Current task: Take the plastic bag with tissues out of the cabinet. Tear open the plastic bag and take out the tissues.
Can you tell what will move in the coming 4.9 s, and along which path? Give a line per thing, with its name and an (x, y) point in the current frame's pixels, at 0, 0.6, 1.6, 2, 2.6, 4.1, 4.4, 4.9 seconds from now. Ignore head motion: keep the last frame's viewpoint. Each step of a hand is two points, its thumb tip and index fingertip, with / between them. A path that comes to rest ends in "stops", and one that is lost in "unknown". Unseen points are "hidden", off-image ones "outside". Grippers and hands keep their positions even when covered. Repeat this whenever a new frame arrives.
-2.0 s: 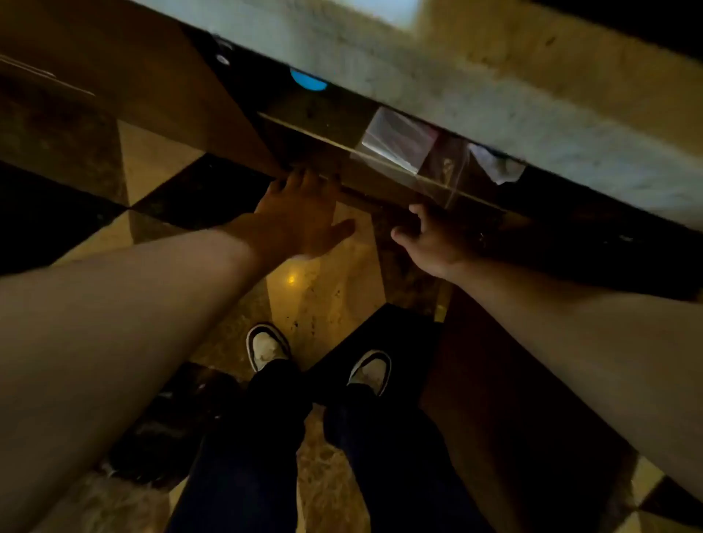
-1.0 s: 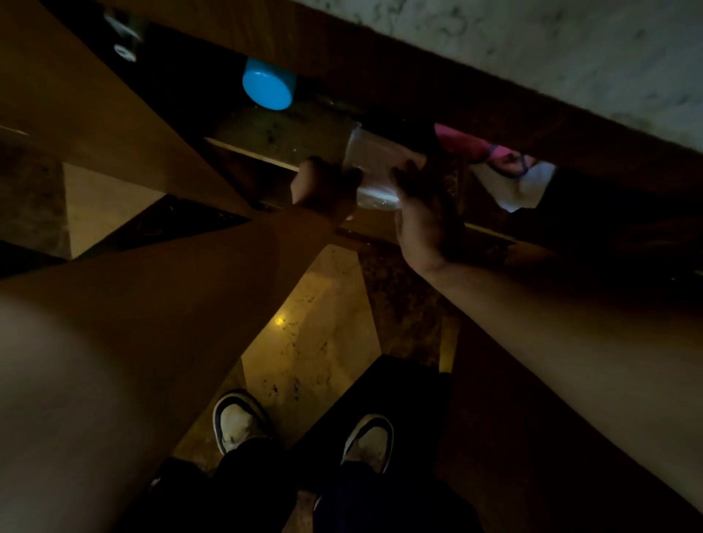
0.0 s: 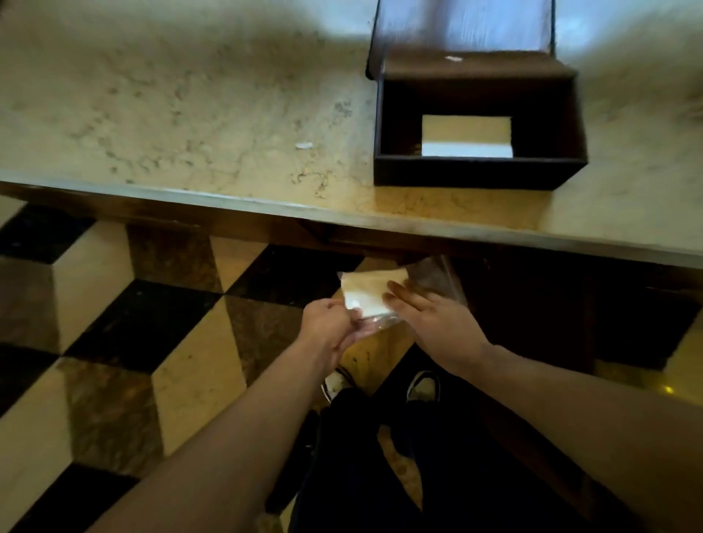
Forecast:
clear plastic bag: (404, 288) (502, 246) outside outside outside outside outside outside
stack of white tissues: (371, 292) (440, 253) outside outside outside outside outside outside
left hand: (358, 317)/(359, 309) (412, 301)/(408, 277) (537, 69)/(534, 60) (644, 92)/(634, 93) (662, 96)/(642, 101) outside outside outside
right hand: (408, 318)/(386, 291) (479, 293)/(455, 252) outside outside outside outside outside outside

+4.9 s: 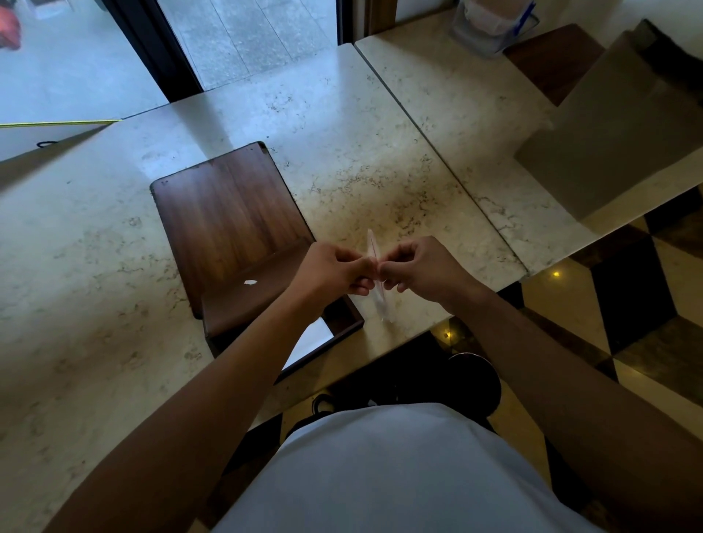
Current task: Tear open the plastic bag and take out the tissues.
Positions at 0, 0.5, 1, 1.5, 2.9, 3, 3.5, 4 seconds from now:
clear plastic bag: (379, 277) (381, 282) (386, 286) (379, 270) (380, 270) (380, 269) (372, 263) (374, 268)
stack of white tissues: (380, 292) (385, 302) (388, 302) (375, 275) (378, 256) (377, 255) (364, 255) (367, 256)
left hand: (373, 262)/(375, 271) (375, 268)/(379, 287) (379, 269)/(377, 288) (356, 266)/(337, 278) (379, 263)/(377, 284) (382, 264)/(381, 287) (346, 237)/(378, 282) (357, 226)/(378, 244)
right hand: (379, 268)/(378, 271) (375, 277)/(391, 285) (380, 271)/(397, 290) (411, 255)/(431, 263) (390, 269)/(393, 271) (389, 270)/(394, 271) (365, 281)/(395, 254) (377, 278)/(373, 257)

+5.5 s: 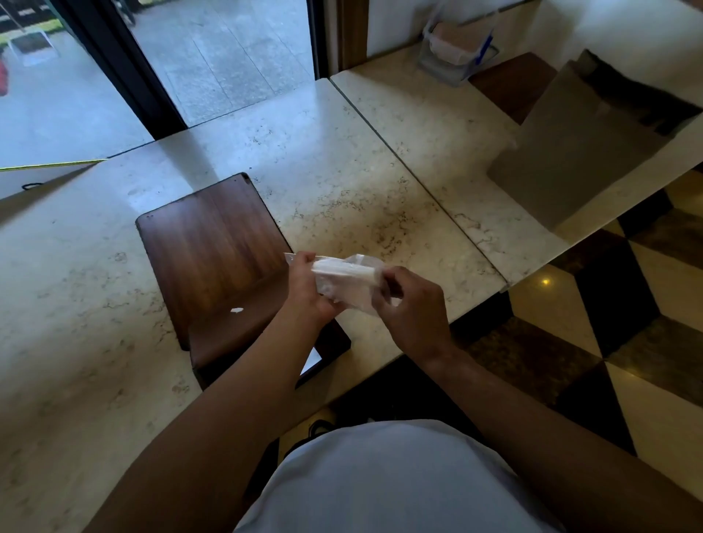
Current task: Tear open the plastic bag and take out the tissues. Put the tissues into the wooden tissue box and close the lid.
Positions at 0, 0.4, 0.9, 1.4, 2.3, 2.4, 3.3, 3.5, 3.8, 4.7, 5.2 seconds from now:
clear plastic bag: (343, 281) (354, 264) (388, 283) (387, 289) (381, 267) stops
stack of white tissues: (349, 281) (456, 261) (514, 243) (490, 216) (221, 403) (215, 411) (234, 383) (227, 385) (203, 369) stops
left hand: (323, 252)/(340, 260) (327, 232)/(326, 246) (402, 235)/(358, 241) (366, 216)/(347, 245) (246, 377)/(244, 368) (245, 382)/(241, 373) (256, 362)/(253, 378) (251, 363)/(245, 381) (206, 342)/(217, 344) (180, 339)/(175, 339) (160, 361)/(161, 352)
right hand: (375, 284)/(378, 274) (467, 271)/(469, 266) (503, 274)/(502, 273) (459, 259)/(456, 256) (290, 334)/(285, 326) (289, 338)/(287, 332) (294, 345)/(306, 345) (294, 335)/(304, 339) (286, 291)/(285, 289) (294, 267)/(297, 262) (309, 269)/(304, 276)

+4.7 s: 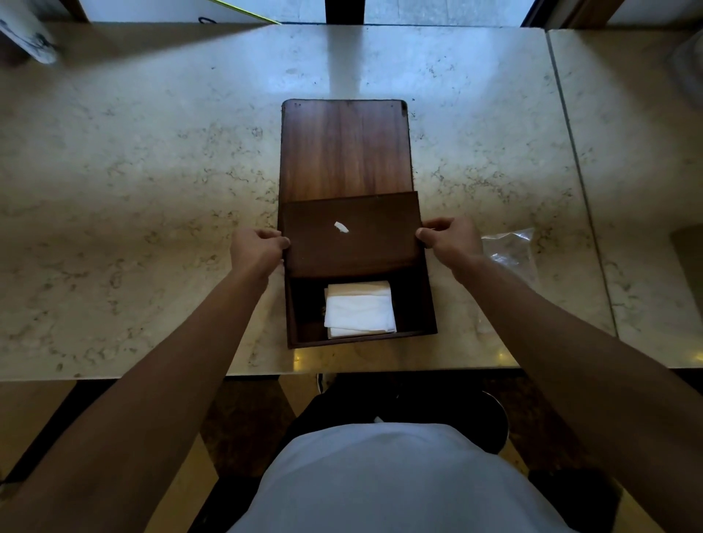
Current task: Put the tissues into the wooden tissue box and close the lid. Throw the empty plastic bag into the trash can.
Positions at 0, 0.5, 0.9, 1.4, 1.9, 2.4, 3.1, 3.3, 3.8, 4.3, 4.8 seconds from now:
clear plastic bag: (511, 258) (511, 258) (511, 258) (511, 258) (511, 258) (511, 258) (511, 258) (511, 258) (511, 258) (511, 258) (513, 275)
wooden tissue box with hinged lid: (357, 286) (356, 289) (356, 296) (354, 297) (354, 296) (344, 275) (355, 278) (355, 278) (355, 281) (349, 278) (349, 278)
left hand: (284, 241)/(282, 240) (267, 255)/(274, 249) (276, 298)/(279, 287) (284, 305)/(284, 299) (287, 275)/(288, 289) (261, 229)/(280, 246) (285, 293)/(279, 267) (286, 292)/(281, 268) (295, 272)/(283, 251) (457, 268)/(452, 255) (494, 281)/(483, 289)
right hand: (419, 230)/(422, 226) (443, 244)/(432, 248) (432, 287)/(429, 279) (434, 287)/(428, 291) (429, 263)/(416, 291) (442, 222)/(415, 252) (426, 282)/(427, 261) (426, 280)/(427, 260) (429, 275)/(434, 257) (520, 279)/(522, 269) (533, 273)/(536, 271)

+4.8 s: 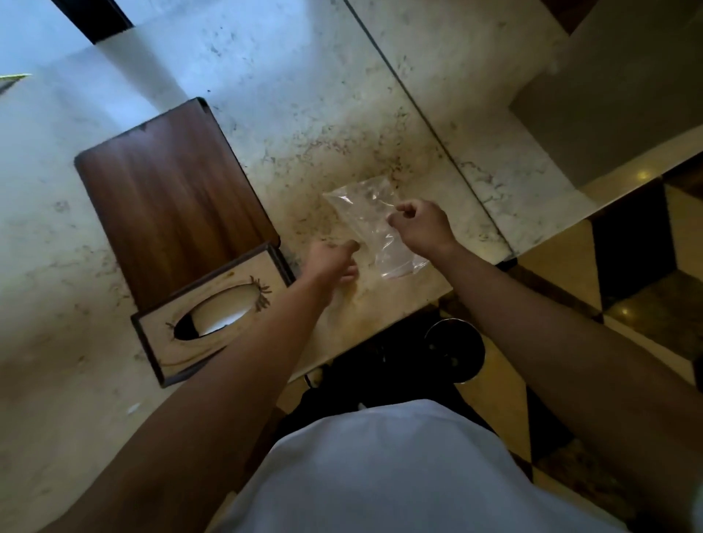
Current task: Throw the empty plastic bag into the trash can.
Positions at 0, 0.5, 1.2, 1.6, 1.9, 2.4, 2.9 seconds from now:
clear plastic bag: (377, 225) (381, 227) (384, 243) (363, 307) (378, 333) (492, 344) (512, 366)
left hand: (358, 242)/(355, 253) (372, 247)/(375, 243) (351, 257)/(366, 242) (341, 270)/(343, 280) (368, 318)/(370, 279) (471, 344)/(459, 336) (494, 353)/(494, 355)
right hand: (389, 216)/(397, 209) (406, 214)/(408, 231) (416, 248)/(407, 233) (418, 269)/(398, 284) (388, 331)/(412, 282) (503, 361)/(503, 345) (514, 386)/(516, 391)

